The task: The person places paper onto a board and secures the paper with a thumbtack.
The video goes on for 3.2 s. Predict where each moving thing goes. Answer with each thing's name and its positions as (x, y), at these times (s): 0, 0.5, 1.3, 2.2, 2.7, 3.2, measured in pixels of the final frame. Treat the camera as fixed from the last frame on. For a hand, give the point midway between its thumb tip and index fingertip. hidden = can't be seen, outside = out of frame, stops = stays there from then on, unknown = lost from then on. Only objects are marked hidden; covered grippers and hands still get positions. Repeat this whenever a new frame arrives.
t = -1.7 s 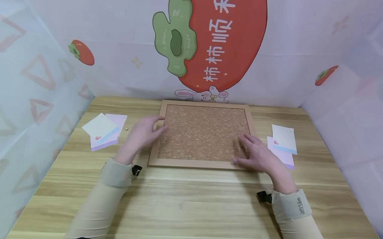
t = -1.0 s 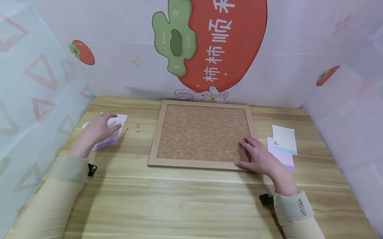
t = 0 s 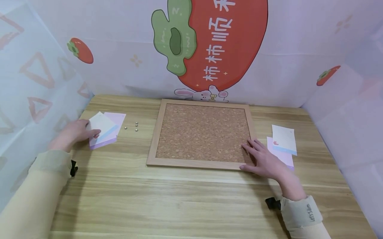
white note paper with blue stripe: (102, 126) (102, 126) (100, 122) (112, 115) (127, 111) (146, 113)
left hand: (88, 129) (89, 127) (85, 121) (99, 113) (114, 109) (134, 110)

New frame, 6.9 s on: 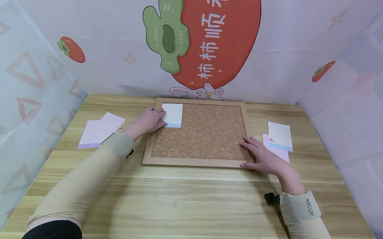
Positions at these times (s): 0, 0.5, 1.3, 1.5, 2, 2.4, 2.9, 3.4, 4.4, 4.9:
left hand: (163, 118) (163, 117) (163, 116) (163, 117) (163, 116) (163, 117) (163, 116) (157, 110) (129, 127) (128, 129)

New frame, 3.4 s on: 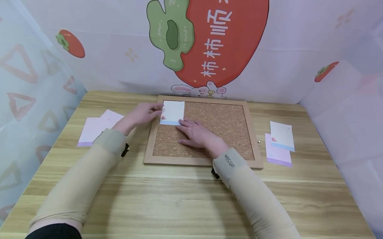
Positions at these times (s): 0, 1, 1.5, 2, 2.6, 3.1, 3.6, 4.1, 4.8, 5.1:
small metal thumbtack: hidden (133, 127) (133, 127) (134, 127) (135, 128) (137, 123) (144, 120) (158, 116) (168, 110) (169, 109)
left hand: (159, 108) (130, 125) (129, 127) (129, 128) (130, 128) (132, 124) (139, 118) (154, 115) (163, 111) (165, 110)

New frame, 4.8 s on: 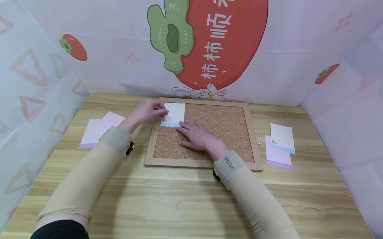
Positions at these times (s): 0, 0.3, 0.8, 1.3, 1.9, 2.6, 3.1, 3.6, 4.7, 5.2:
small metal thumbtack: (168, 112) (170, 111) (171, 107) (175, 105) stops
left hand: (164, 113) (165, 112) (168, 108) (171, 104) stops

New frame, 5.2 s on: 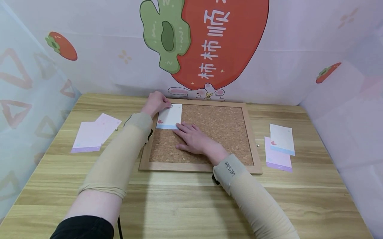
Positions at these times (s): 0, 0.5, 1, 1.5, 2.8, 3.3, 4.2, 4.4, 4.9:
left hand: (167, 105) (167, 105) (167, 105) (164, 103) (159, 125) (157, 128) (158, 125) (158, 125) (152, 123)

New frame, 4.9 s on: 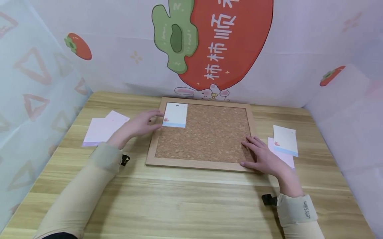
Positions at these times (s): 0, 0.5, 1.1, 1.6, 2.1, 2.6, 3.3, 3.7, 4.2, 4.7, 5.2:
pink note paper with purple stripe: (98, 132) (98, 132) (98, 132) (98, 132) (99, 132) (99, 130) (107, 126) (110, 116) (126, 108) (146, 109) (165, 110)
left hand: (159, 120) (122, 117) (91, 129) (91, 137) (90, 138) (89, 134) (96, 118) (99, 109) (113, 107) (135, 109) (153, 110)

